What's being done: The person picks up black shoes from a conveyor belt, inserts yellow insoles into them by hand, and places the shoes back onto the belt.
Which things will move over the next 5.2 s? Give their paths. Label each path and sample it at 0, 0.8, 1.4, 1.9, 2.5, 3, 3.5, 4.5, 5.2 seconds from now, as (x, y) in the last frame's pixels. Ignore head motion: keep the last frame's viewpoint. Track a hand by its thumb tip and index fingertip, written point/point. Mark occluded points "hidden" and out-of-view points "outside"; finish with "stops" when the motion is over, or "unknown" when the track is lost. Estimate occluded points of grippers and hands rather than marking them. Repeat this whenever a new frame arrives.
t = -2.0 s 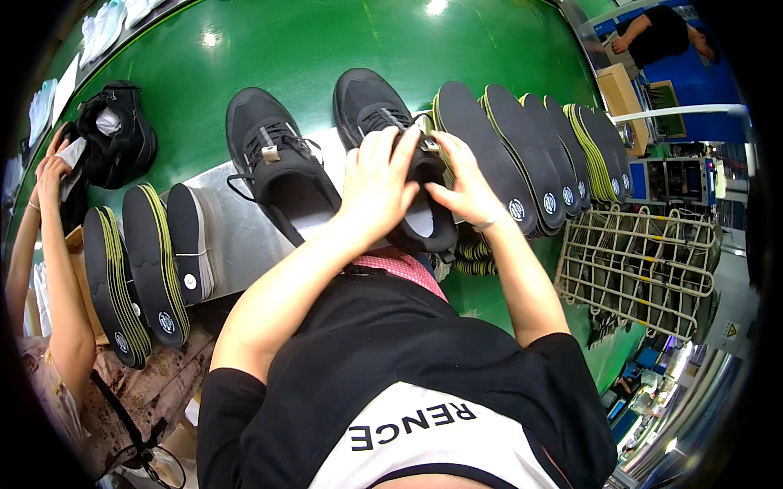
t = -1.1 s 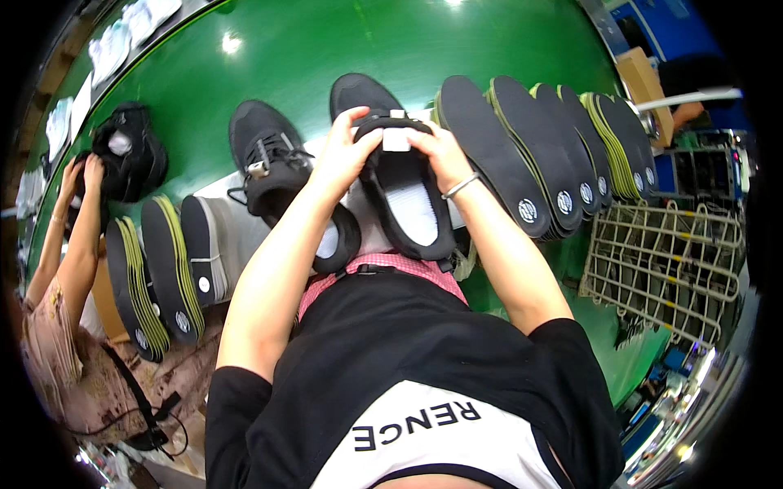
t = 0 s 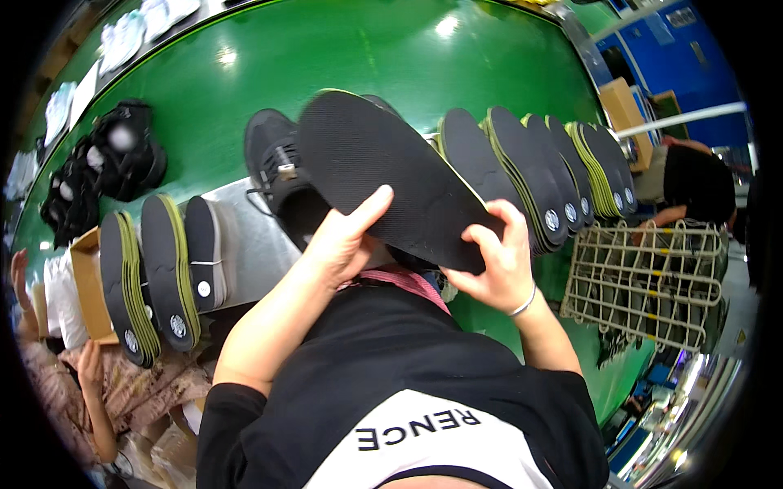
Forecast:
black lace-up shoe: (286, 180) (286, 180) (300, 189) (307, 200) (310, 204) (316, 206) (310, 200) (301, 211) (286, 212)
black and yellow insole: (398, 181) (351, 230) (418, 266) (352, 223) (350, 227) (344, 215) (339, 219) (327, 233) (301, 239)
left hand: (383, 195)/(394, 179) (348, 230)/(359, 202) (309, 194)/(295, 170) (292, 181)/(291, 185) (294, 180)/(293, 179) (295, 184)/(296, 184) (301, 187)/(302, 187) (267, 187)/(272, 181) (267, 192)/(251, 199)
right hand: (456, 264)/(475, 232) (393, 282)/(395, 267) (436, 287)/(452, 283) (334, 249)/(347, 225) (365, 252)/(379, 244) (358, 244)/(360, 238) (361, 239)/(364, 235) (376, 240)/(367, 214) (533, 203)/(551, 192)

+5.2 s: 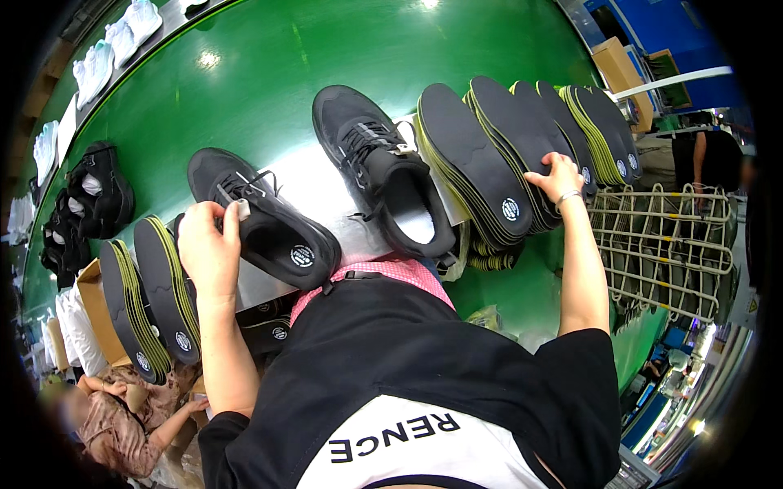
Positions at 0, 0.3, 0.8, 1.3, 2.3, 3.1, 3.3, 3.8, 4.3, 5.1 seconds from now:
black lace-up shoe: (382, 171) (382, 171) (382, 171) (382, 171) (368, 165) (367, 178) (370, 177) (366, 178) (362, 175) (377, 154)
black and yellow insole: (519, 132) (454, 101) (389, 177) (399, 231) (501, 277) (438, 219) (433, 214) (415, 187) (426, 181) hidden
left hand: (238, 205)/(224, 215) (352, 208)/(359, 189) (422, 218)/(428, 197) (407, 211)/(401, 195) (412, 167)/(405, 138) (382, 145)/(382, 151) (384, 144)/(385, 150) (384, 146)/(383, 147) (399, 146)/(391, 143) (405, 136)/(401, 124)
right hand: (530, 176)/(548, 163) (506, 186)/(514, 181) (418, 265)/(449, 219) (421, 275)/(428, 267) (502, 277)/(495, 285) (470, 272)/(485, 239) (467, 261)/(484, 253) (417, 213)/(428, 209) (428, 217)/(442, 208) (444, 204)/(441, 187)

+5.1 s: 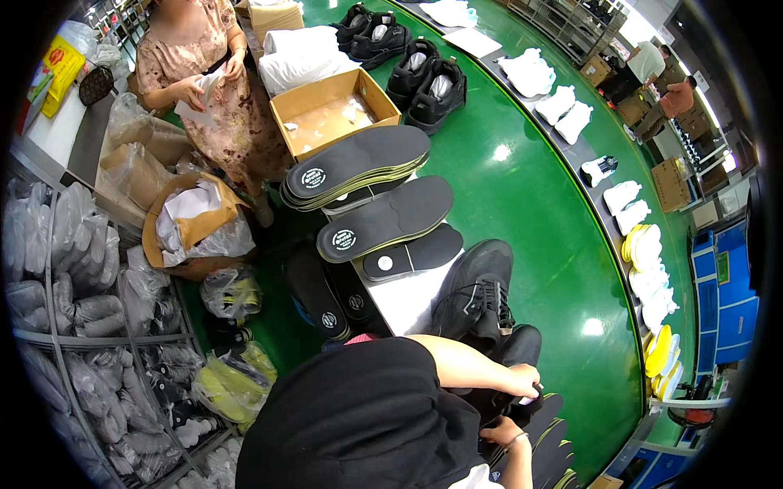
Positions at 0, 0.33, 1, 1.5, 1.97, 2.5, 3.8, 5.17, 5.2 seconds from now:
black lace-up shoe: (508, 377) (501, 377) (498, 384) (501, 389) (507, 397) (494, 383) (509, 365) stops
black and yellow insole: hidden hidden (472, 399) (476, 406) (490, 426) hidden hidden hidden hidden
left hand: (532, 396)/(536, 388) (528, 398)/(528, 390) (522, 376)/(520, 375) (523, 377)/(521, 376) (529, 389)/(525, 385) (526, 396)/(525, 387) (531, 393)/(530, 383) stops
right hand: (479, 433)/(487, 425) (478, 424)/(477, 422) (437, 430)/(442, 425) (442, 443)/(446, 435) (495, 436)/(497, 429) (473, 377)/(476, 369) (479, 396)/(478, 385) (476, 403)/(483, 399) (477, 403)/(484, 399)

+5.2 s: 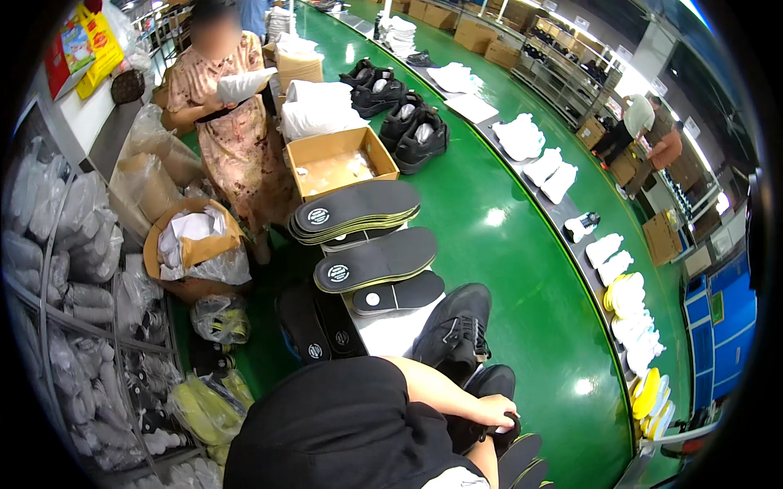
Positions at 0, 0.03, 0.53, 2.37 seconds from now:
black lace-up shoe: (453, 336) (453, 336) (453, 336) (499, 313)
black lace-up shoe: (487, 403) (488, 404) (497, 405) (546, 325)
right hand: (453, 444)/(460, 442) (453, 444)/(461, 442) (463, 442)/(471, 439) (507, 344)/(518, 351)

